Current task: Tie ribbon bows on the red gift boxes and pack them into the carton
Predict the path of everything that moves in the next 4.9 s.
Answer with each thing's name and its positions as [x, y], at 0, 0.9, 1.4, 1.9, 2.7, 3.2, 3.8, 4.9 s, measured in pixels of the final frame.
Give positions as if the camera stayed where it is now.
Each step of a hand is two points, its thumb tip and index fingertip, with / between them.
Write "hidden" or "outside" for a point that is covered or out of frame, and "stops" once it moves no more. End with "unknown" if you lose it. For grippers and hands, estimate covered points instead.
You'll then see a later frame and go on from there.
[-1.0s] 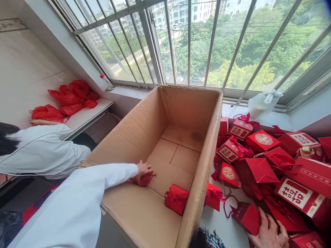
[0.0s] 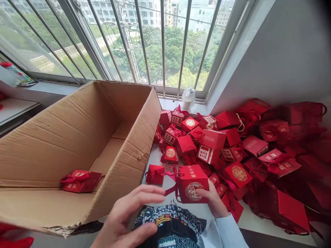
red gift box with gold emblem and pink ribbon: [192, 184] [209, 178] [189, 178] [186, 184] stops
right hand: [197, 189]/[197, 171] [219, 184]/[199, 175] [194, 192]/[191, 179] [190, 190]/[190, 191] [195, 190]/[195, 191] [192, 187]/[193, 188] [194, 186]/[196, 186] [195, 183]/[195, 185]

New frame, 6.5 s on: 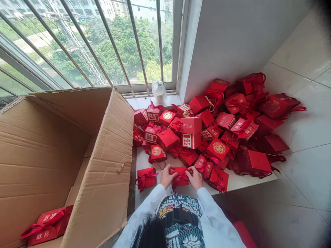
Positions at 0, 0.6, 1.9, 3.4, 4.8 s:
red gift box with gold emblem and pink ribbon: [180, 176] [180, 177] [184, 155] [101, 164] [96, 222]
left hand: [176, 173]/[175, 169] [173, 172]/[171, 170] [185, 170]/[165, 142] outside [77, 222]/[82, 215]
right hand: [187, 171]/[187, 171] [189, 175]/[189, 172] [192, 161]/[187, 140] [28, 229]/[36, 153] [84, 181]/[76, 179]

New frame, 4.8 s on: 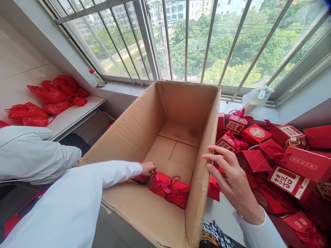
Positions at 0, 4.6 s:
left hand: [154, 176]/[155, 173] [273, 179]/[249, 159]
right hand: [211, 165]/[204, 159] outside/[328, 166]

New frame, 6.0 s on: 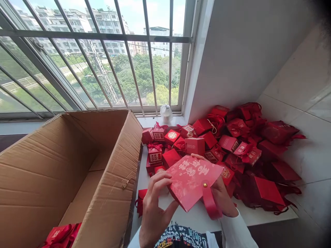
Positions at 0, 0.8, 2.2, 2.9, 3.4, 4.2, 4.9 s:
flat red patterned gift bag with strap: [194, 180] [177, 220] [172, 207] [176, 212] [180, 201] [176, 212] [143, 204]
left hand: [177, 198]/[171, 183] [180, 191]/[178, 201] [179, 182]/[177, 194] [182, 188]/[178, 198] [182, 209]/[188, 208] [179, 206]/[181, 211] [149, 208]/[148, 200]
right hand: [201, 181]/[196, 161] [200, 189]/[194, 185] [189, 208]/[177, 201] [185, 197]/[184, 201] [189, 207]/[183, 207] [185, 206]/[180, 207] [157, 192]/[150, 196]

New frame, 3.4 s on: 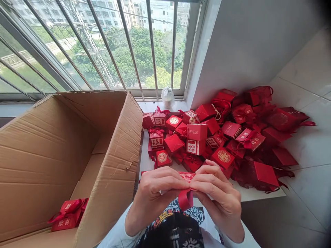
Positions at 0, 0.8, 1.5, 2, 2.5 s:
flat red patterned gift bag with strap: [185, 183] [180, 193] [147, 186] [7, 170] hidden
left hand: [187, 190]/[194, 190] [184, 187]/[185, 192] [155, 190]/[152, 182] outside unknown
right hand: [194, 188]/[188, 188] [190, 187]/[184, 188] [163, 175]/[156, 179] [142, 138]/[139, 137] [168, 162]/[168, 159]

